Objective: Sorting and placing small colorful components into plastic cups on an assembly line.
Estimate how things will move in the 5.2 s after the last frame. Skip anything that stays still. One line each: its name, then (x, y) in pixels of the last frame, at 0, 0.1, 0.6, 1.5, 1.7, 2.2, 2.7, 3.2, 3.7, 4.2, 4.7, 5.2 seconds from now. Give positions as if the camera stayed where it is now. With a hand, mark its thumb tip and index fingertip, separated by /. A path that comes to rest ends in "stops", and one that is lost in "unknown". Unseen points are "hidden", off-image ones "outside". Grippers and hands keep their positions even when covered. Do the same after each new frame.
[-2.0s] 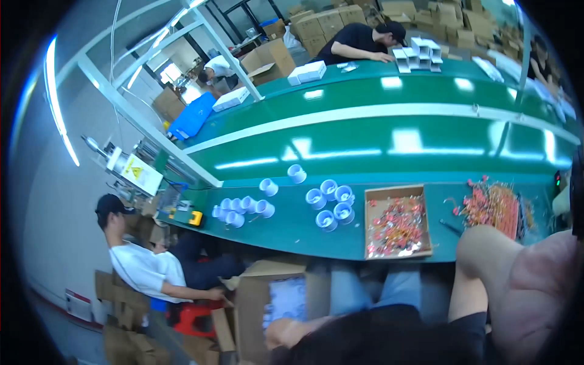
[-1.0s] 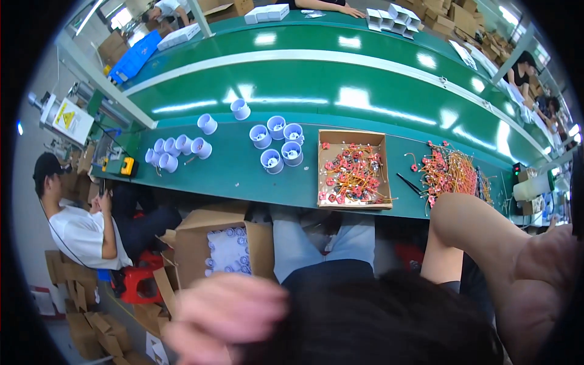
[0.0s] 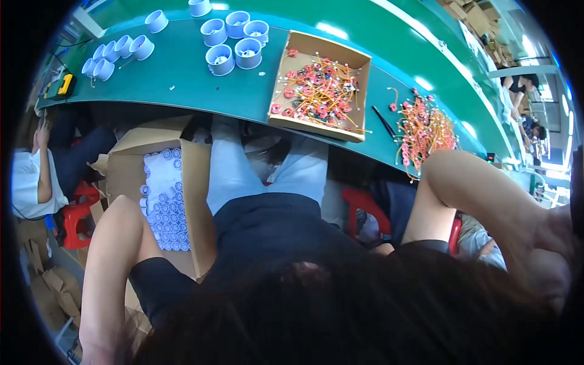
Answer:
pale blue plastic cup: (220, 60) (220, 60) (220, 60) (220, 60) (220, 60) (220, 60) (220, 60) (215, 64) (212, 51) outside outside outside
round red circuit board with wire: hidden hidden hidden hidden hidden hidden hidden (287, 53) (349, 25) (374, 5) (351, 3) (348, 7)
left hand: outside (165, 348)/(180, 344) (177, 318)/(197, 306) outside/(174, 342) outside unknown

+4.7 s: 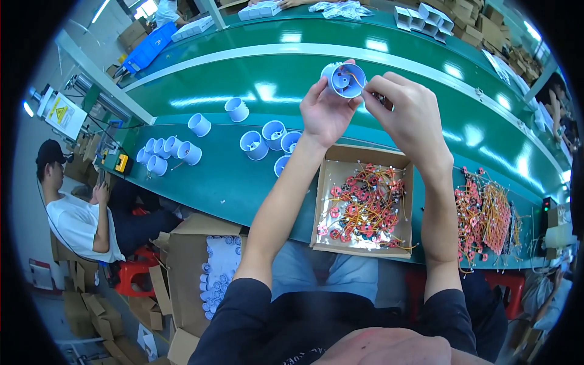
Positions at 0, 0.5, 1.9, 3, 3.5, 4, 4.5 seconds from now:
pale blue plastic cup: (345, 79) (347, 77) (349, 84) (347, 93) (338, 92) (341, 97) (340, 103)
round red circuit board with wire: (383, 100) (382, 104) (369, 85) (362, 97) (347, 94) (347, 98) (344, 103)
left hand: (317, 76)/(348, 64) (318, 72)/(348, 65) (340, 79)/(356, 72) (327, 76)/(353, 72) (322, 78)/(351, 78) (323, 78)/(354, 80) (322, 80)/(350, 83)
right hand: (368, 96)/(372, 94) (374, 105)/(374, 100) (372, 94)/(372, 82) (360, 93)/(364, 92) (353, 103)/(351, 92) (355, 105)/(354, 92) (350, 109)/(352, 95)

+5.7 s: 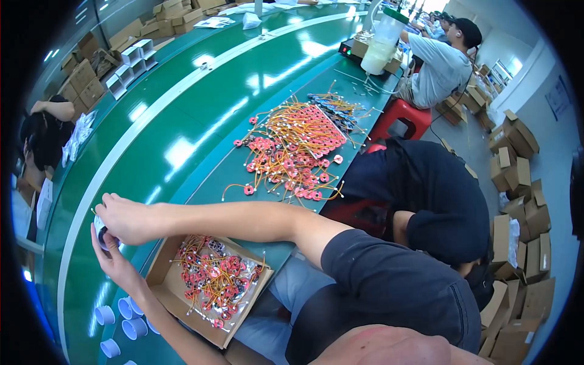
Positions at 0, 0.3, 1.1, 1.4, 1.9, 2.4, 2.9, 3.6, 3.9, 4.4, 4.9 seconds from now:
pale blue plastic cup: (102, 234) (107, 233) (127, 215) (125, 220) (112, 221) (127, 218) (105, 288) outside (126, 353) stops
round red circuit board with wire: hidden hidden hidden hidden hidden hidden hidden hidden (154, 247) (108, 218) (106, 214)
left hand: (104, 234)/(95, 225) (108, 232)/(98, 221) (120, 221)/(113, 212) (119, 220)/(114, 212) (118, 225)/(103, 217) (139, 219)/(106, 200) (99, 295)/(92, 286) (155, 363)/outside (142, 349)/(138, 356) outside outside
right hand: (113, 237)/(108, 217) (121, 243)/(119, 223) (126, 217)/(124, 205) (126, 218)/(121, 205) (119, 227)/(111, 202) (133, 211)/(112, 191) (111, 229)/(103, 213) (191, 259)/(182, 256) (167, 258)/(158, 252) (113, 231)/(106, 218) (111, 223)/(100, 212)

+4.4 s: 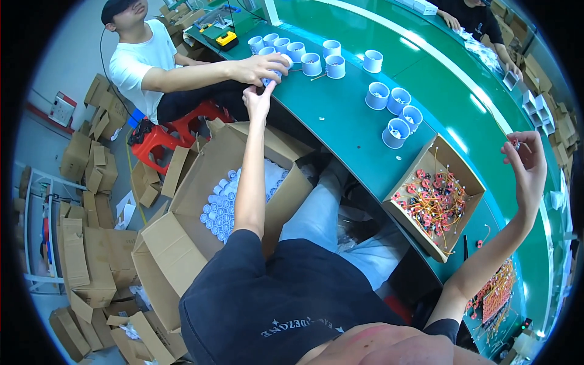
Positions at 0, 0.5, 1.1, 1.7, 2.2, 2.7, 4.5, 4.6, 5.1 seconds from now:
pale blue plastic cup: (272, 78) (276, 76) (357, 119) (475, 97) (473, 101) (474, 101) (467, 121) (468, 121) (481, 119)
round red circuit board with wire: (514, 145) (513, 142) (486, 134) (520, 136) (503, 134) (496, 133) (486, 125) (486, 125) (496, 125)
left hand: (277, 84)/(265, 82) (287, 77)/(269, 67) (355, 133)/(352, 108) (469, 100)/(477, 80) (464, 105)/(479, 85) (465, 101)/(480, 88) (467, 97)/(479, 118) (467, 96)/(480, 119) (466, 85)/(492, 109)
right hand: (506, 145)/(512, 141) (509, 144)/(514, 135) (483, 143)/(485, 127) (513, 140)/(523, 129) (497, 137)/(502, 126) (493, 135)/(497, 125) (485, 132)/(498, 125) (486, 132)/(499, 125) (491, 129)/(502, 124)

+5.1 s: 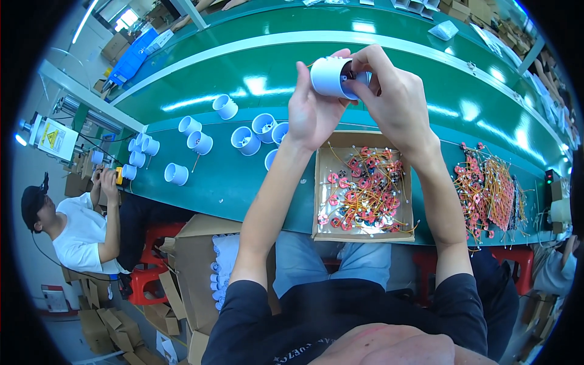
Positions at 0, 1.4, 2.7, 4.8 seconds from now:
pale blue plastic cup: (336, 78) (332, 86) (314, 121) (153, 158)
round red circuit board with wire: (352, 71) (335, 87) hidden hidden
left hand: (290, 61)/(339, 54) (295, 65)/(332, 66) (303, 142)/(281, 115) outside
right hand: (351, 80)/(358, 65) (338, 95)/(344, 89) (314, 166)/(273, 124) (313, 144)/(307, 117)

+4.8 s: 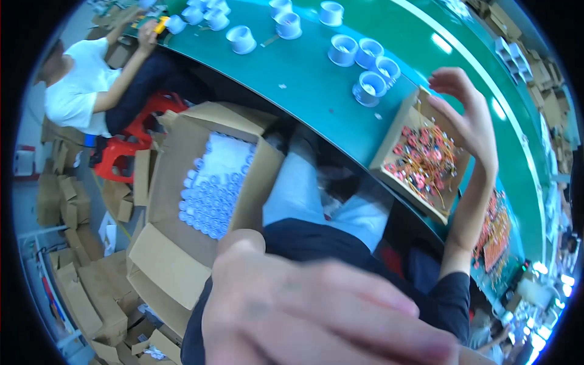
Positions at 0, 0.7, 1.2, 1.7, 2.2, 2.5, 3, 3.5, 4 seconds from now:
pale blue plastic cup: (288, 26) (295, 28) (245, 8) (245, 13) stops
pale blue plastic cup: (241, 39) (241, 39) (241, 39) (314, 77) (302, 83) (416, 50) (461, 48) (468, 61) (467, 68)
pale blue plastic cup: (280, 7) (280, 7) (280, 7) (305, 31) (315, 46) stops
round red circuit board with wire: hidden hidden hidden hidden hidden hidden (485, 90) (486, 82) (475, 77)
left hand: outside (123, 354)/(96, 318) (252, 52)/(228, 41) (326, 88)/(305, 65) (320, 101)/(307, 70) (413, 54)/(418, 34) (443, 35)/(459, 41) (455, 56)/(467, 41) (457, 51)/(468, 48)
right hand: (431, 95)/(436, 74) (299, 27)/(299, 14) (248, 13)/(256, 3) (301, 42)/(296, 25) (374, 40)/(372, 23) (423, 122)/(426, 122) (480, 94)/(481, 98) (484, 80)/(488, 89) (475, 81)/(477, 86)

